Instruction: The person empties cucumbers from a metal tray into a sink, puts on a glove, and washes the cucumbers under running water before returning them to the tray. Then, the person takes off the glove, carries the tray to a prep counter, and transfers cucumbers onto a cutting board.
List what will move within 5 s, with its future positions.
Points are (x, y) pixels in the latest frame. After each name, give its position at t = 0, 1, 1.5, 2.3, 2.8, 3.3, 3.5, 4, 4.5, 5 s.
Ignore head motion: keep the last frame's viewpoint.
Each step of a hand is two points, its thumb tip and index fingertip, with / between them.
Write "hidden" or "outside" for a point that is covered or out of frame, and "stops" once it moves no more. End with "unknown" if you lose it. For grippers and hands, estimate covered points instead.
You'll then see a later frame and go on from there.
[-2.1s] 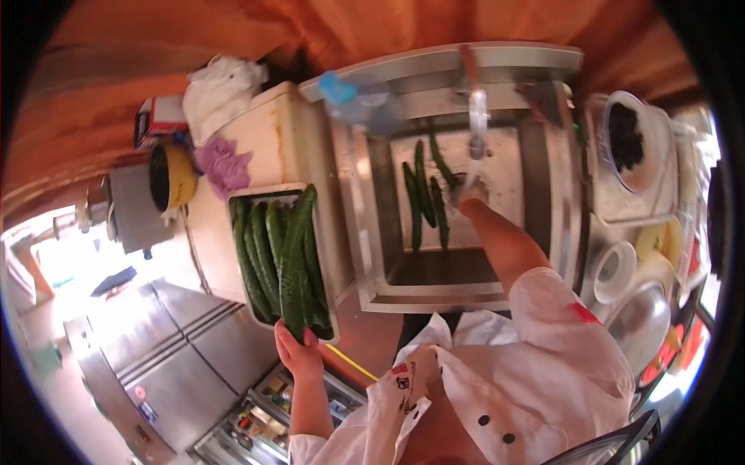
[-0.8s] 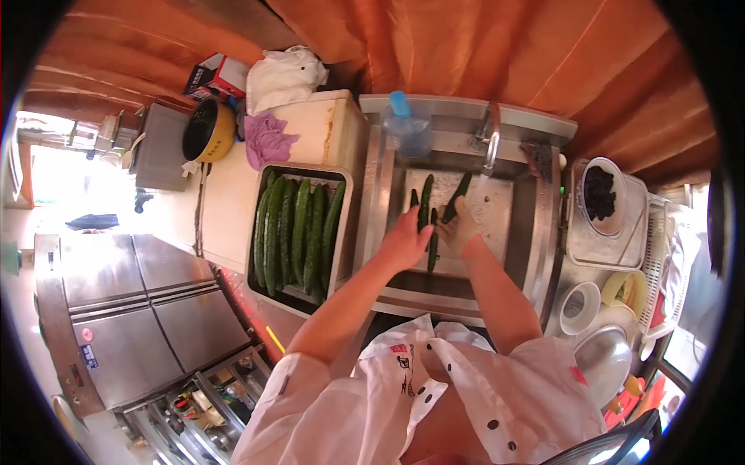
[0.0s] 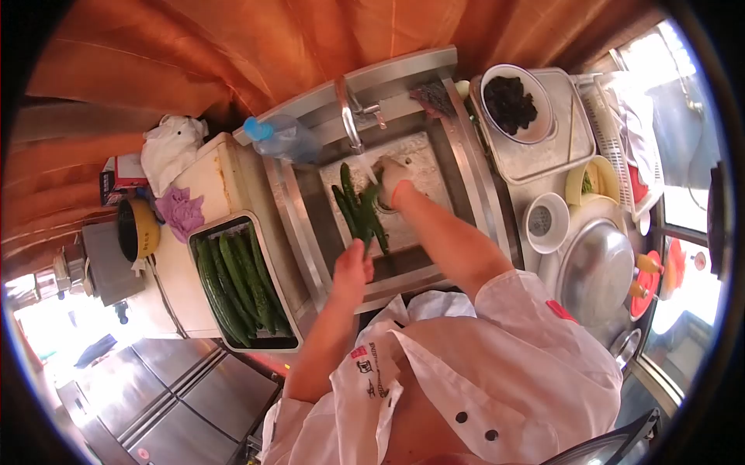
long green cucumber: (368, 212) (301, 246) (218, 292) stops
long green cucumber: (381, 234) (381, 234) (377, 220) (385, 183) (393, 176) (368, 208) (373, 217) (365, 233) (365, 233) (259, 273)
left hand: (357, 240)/(372, 248) (283, 297)/(309, 290) (257, 340)/(247, 336) (372, 186)/(380, 166) (389, 173)/(379, 174) (370, 234)/(363, 229) (369, 246)/(362, 242) (358, 280)/(347, 264) (354, 274)/(341, 256) (279, 315)/(256, 305)
right hand: (383, 161)/(376, 166) (392, 209)/(383, 195) (376, 238)/(383, 236) (393, 188)/(395, 202) (393, 173)/(390, 182) (372, 188)/(368, 198) (371, 182)/(369, 192) (371, 177)/(364, 187) (370, 183)/(373, 193) (375, 201)/(386, 196)

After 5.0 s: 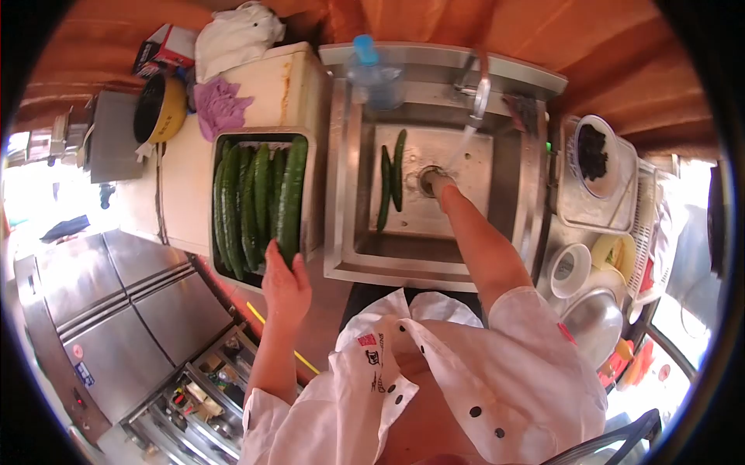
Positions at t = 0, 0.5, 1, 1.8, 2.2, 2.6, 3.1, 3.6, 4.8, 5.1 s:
long green cucumber: (291, 202) (269, 213) stops
long green cucumber: (398, 170) (392, 167) (435, 165) (447, 199) (430, 205) (419, 206) (279, 204) (235, 212) stops
long green cucumber: (384, 188) (384, 188) (384, 188) (384, 188) (384, 188) (384, 188) (384, 188) (387, 184) (447, 159) (463, 151)
left hand: (301, 259)/(277, 238) (285, 276)/(277, 256) (424, 189)/(412, 174) (426, 235)/(430, 215) (406, 240)/(416, 220) (378, 252)/(383, 229) (279, 271)/(261, 248) (246, 270)/(226, 249) (430, 170)/(426, 151) (456, 175)/(441, 170)
right hand: (424, 179)/(434, 179) (384, 186)/(396, 187) (430, 171)/(420, 175) (459, 158)/(449, 167) (449, 156)/(440, 166) (441, 160)/(445, 166) (413, 191)/(427, 182) (381, 190)/(390, 194) (464, 171)/(470, 151) (450, 144)/(437, 155)

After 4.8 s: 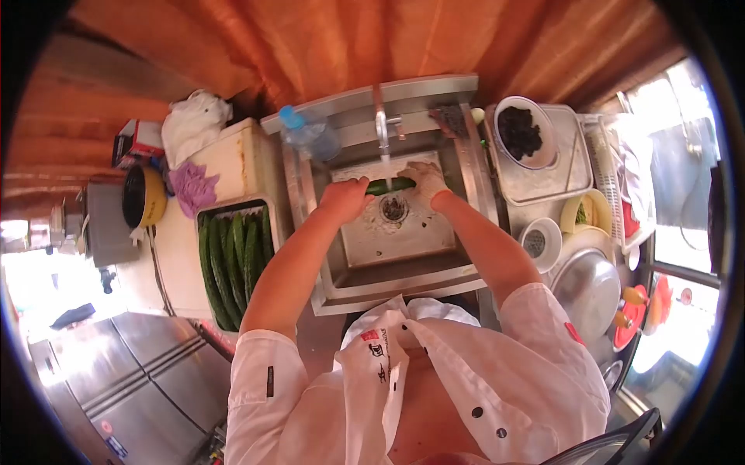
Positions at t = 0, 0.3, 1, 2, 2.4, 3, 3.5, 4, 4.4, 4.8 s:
long green cucumber: (384, 186) (404, 173) (370, 221) (354, 226) (289, 254) (237, 269) stops
left hand: (370, 199)/(364, 185) (394, 197)/(383, 197) (365, 246)/(357, 246) (322, 284)/(310, 267) (271, 316)/(250, 298) (236, 319)/(222, 312) (373, 169)/(373, 168) (405, 157)/(398, 160) (407, 167)/(407, 170) (394, 181)/(399, 191)
right hand: (405, 192)/(406, 173) (390, 171)/(384, 184) (381, 182)/(374, 193) (383, 166)/(380, 174) (393, 158)/(384, 164) (386, 159)/(377, 164) (381, 158)/(371, 156) (397, 154)/(387, 159) (423, 149)/(409, 160) (404, 109)/(388, 125)

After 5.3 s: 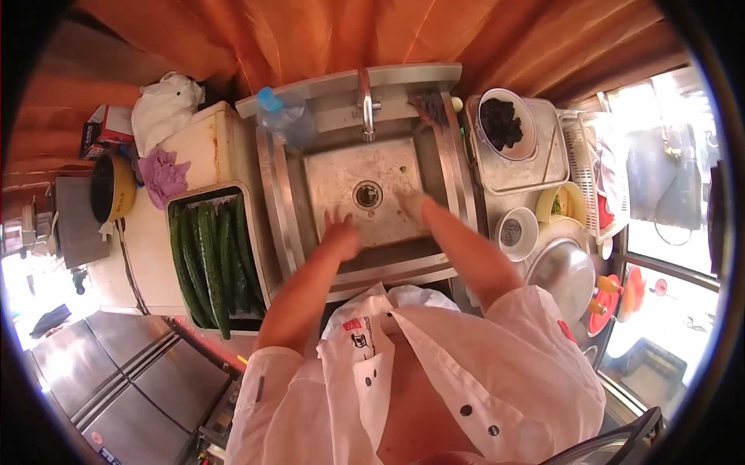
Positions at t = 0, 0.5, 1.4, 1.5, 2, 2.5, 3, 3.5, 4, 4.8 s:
translucent disposable glove: hidden hidden hidden hidden hidden hidden (490, 329) (461, 337) (571, 367) (528, 386)
left hand: (367, 225)/(374, 217) (370, 216)/(384, 217) (362, 204)/(364, 204) (387, 209)/(389, 211) (392, 197)/(397, 202) (378, 201)/(388, 203) (348, 201)/(370, 199) (294, 200)/(321, 197) (416, 244)/(406, 205) (365, 190)/(375, 198)
right hand: (398, 194)/(401, 184) (379, 222)/(367, 202) (402, 211)/(380, 216) (413, 207)/(390, 213) (416, 216)/(392, 210) (389, 211)/(379, 210) (384, 235)/(370, 232) (399, 280)/(393, 277) (412, 250)/(411, 241) (408, 270)/(402, 259)

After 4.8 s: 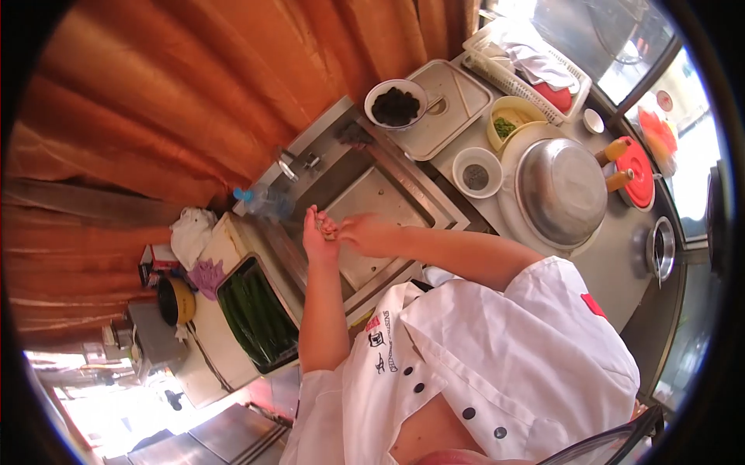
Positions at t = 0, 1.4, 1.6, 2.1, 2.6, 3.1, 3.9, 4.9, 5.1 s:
rectangular metal tray: (258, 314) (258, 314) (258, 314) (258, 314) (258, 314) (258, 314) (258, 314) (268, 322) (276, 323)
translucent disposable glove: (326, 227) (360, 223) (367, 218) (315, 139) (298, 115) (313, 127) (320, 129) stops
left hand: (306, 210)/(315, 211) (344, 221)/(347, 215) (371, 219)/(360, 200) (302, 124)/(298, 123) (291, 96)/(289, 95) (311, 118)/(311, 116) (386, 292)/(380, 282) (288, 369)/(283, 367) (293, 374)/(289, 370)
right hand: (355, 243)/(347, 238) (374, 219)/(374, 213) (376, 210)/(374, 206) (428, 212)/(426, 202) (466, 219)/(466, 216) (452, 219)/(451, 217) (388, 171)/(365, 173) (312, 333)/(317, 319) (310, 319)/(312, 306)

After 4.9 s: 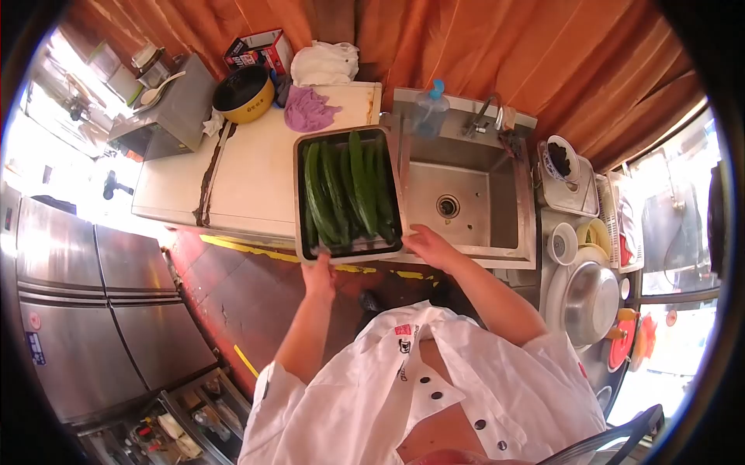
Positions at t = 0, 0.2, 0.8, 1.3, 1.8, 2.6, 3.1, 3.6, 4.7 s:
rectangular metal tray: (349, 194) (350, 201) (391, 232) (511, 243) (543, 245) (549, 251) (545, 260) outside outside
left hand: (325, 253)/(316, 247) (324, 262)/(319, 254) (352, 288)/(355, 271) (439, 304)/(440, 295) (473, 302)/(468, 290) (478, 314)/(472, 300) (473, 324)/(470, 308) (398, 454)/(387, 443) outside
right hand: (408, 240)/(412, 233) (403, 226)/(406, 219) (449, 240)/(448, 228) (472, 243)/(480, 209) (486, 256)/(484, 221) (499, 267)/(493, 225) (505, 284)/(515, 218) (388, 450)/(367, 404) outside

